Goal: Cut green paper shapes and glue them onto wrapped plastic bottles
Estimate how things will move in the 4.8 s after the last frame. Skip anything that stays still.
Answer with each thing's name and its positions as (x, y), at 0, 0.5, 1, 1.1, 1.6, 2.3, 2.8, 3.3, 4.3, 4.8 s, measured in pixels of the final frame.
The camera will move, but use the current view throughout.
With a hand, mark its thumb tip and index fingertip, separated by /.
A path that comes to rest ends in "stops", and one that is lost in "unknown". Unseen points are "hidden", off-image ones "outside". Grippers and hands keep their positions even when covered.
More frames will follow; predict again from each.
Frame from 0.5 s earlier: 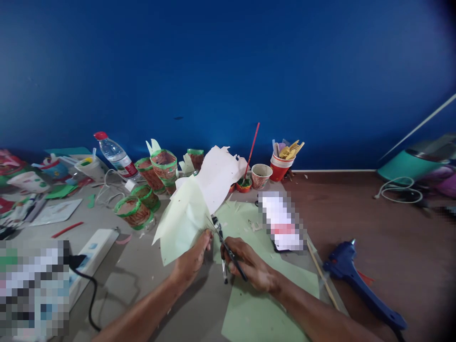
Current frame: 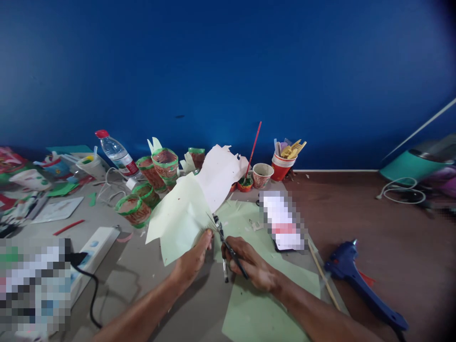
right hand: (226, 262)/(235, 264) (228, 265)/(236, 262) (224, 260)/(234, 263) (224, 257)/(234, 263) (224, 253)/(232, 264) (226, 252)/(228, 263) stops

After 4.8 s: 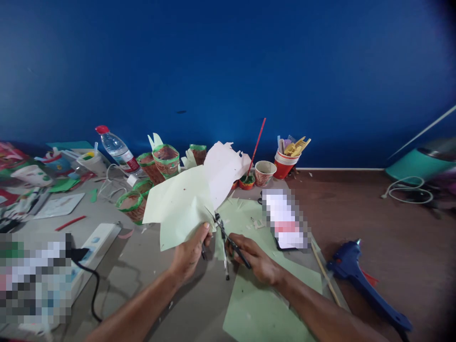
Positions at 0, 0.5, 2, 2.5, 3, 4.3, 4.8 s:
pale green paper sheet: (182, 204) (188, 204) (199, 199) (198, 195) (199, 195) hidden (199, 196)
left hand: (206, 222)/(205, 239) (208, 228)/(204, 241) (208, 221)/(207, 221) (199, 216)/(201, 218) (195, 214)/(199, 216) unknown
right hand: (229, 247)/(234, 258) (231, 248)/(236, 258) (230, 246)/(236, 256) (228, 248)/(236, 261) (227, 251)/(236, 263) (226, 252)/(236, 266) (231, 252)/(235, 267)

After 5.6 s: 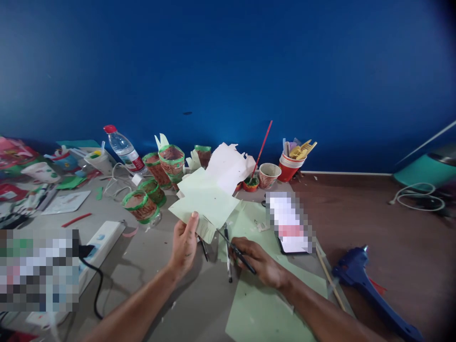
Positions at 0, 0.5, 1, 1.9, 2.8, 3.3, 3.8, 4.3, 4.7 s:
pale green paper sheet: (203, 199) (207, 201) (199, 201) (198, 204) (180, 198) (188, 203) (202, 215) (192, 208) (192, 207)
black-handled scissors: (231, 244) (239, 233) (246, 226) (248, 226) (231, 238) (245, 224) (241, 224) (236, 231) (231, 237)
left hand: (198, 213)/(198, 219) (213, 220)/(210, 225) (207, 218)/(208, 228) (227, 235)/(225, 242) (205, 216)/(210, 226) (214, 221)/(216, 238) (227, 241)/(227, 244) (219, 226)/(221, 241) (217, 226)/(220, 238)
right hand: (235, 255)/(244, 267) (253, 247)/(249, 256) (256, 249)/(242, 248) (243, 244)/(243, 246) (236, 260)/(238, 259) (240, 238)/(237, 238) (237, 239)/(246, 245) (240, 250)/(244, 250) (241, 260)/(242, 255)

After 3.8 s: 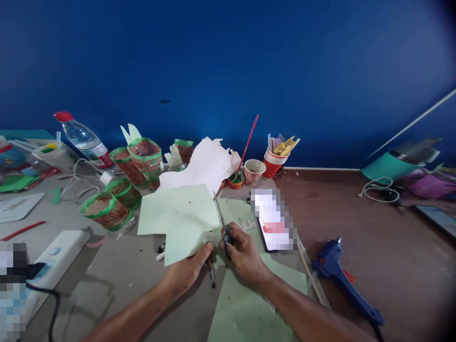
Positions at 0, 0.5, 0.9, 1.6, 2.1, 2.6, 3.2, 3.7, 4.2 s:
pale green paper sheet: (182, 219) (170, 212) (170, 211) (169, 209) (169, 209) (167, 209) (167, 210) (168, 209) hidden
black-handled scissors: (224, 226) (219, 234) (214, 241) stops
left hand: (210, 246)/(210, 248) (201, 231)/(203, 246) (198, 231)/(201, 243) (198, 230)/(197, 243) (197, 231)/(195, 243) (199, 230)/(196, 248) (197, 229)/(196, 246) (196, 231)/(198, 239) unknown
right hand: (221, 243)/(230, 249) (223, 255)/(227, 255) (224, 266)/(225, 261) (224, 267)/(225, 262) (225, 267)/(226, 262) (224, 265)/(227, 262) (222, 264)/(228, 262) (224, 262)/(230, 261) (223, 260)/(230, 261)

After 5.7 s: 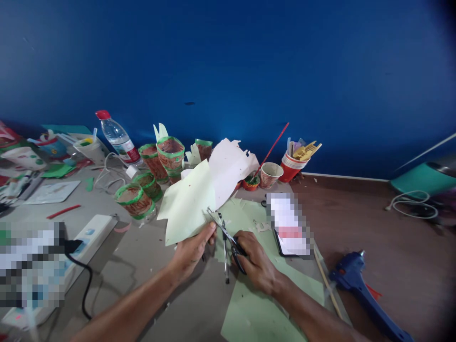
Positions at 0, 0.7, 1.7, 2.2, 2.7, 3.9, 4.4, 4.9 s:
pale green paper sheet: (189, 202) (188, 202) (187, 202) (195, 212) (202, 219) (191, 246) stops
black-handled scissors: (229, 237) (228, 236) (234, 237) (251, 226) (251, 224) (248, 223) (247, 227) (234, 233)
small green paper cutout: hidden hidden hidden hidden hidden (236, 233) (228, 234) (216, 219)
left hand: (213, 223)/(214, 233) (212, 222)/(213, 239) (207, 218)/(208, 231) (221, 232)/(218, 249) (236, 252)/(230, 265) (227, 237)/(235, 225) (222, 237)/(227, 228) (213, 224)/(213, 218)
right hand: (237, 253)/(240, 261) (236, 251)/(241, 260) (237, 256)/(244, 258) (240, 244)/(238, 239) (239, 239)/(249, 244) (241, 239)/(246, 242) (245, 245)/(249, 245) (245, 256)/(247, 253)

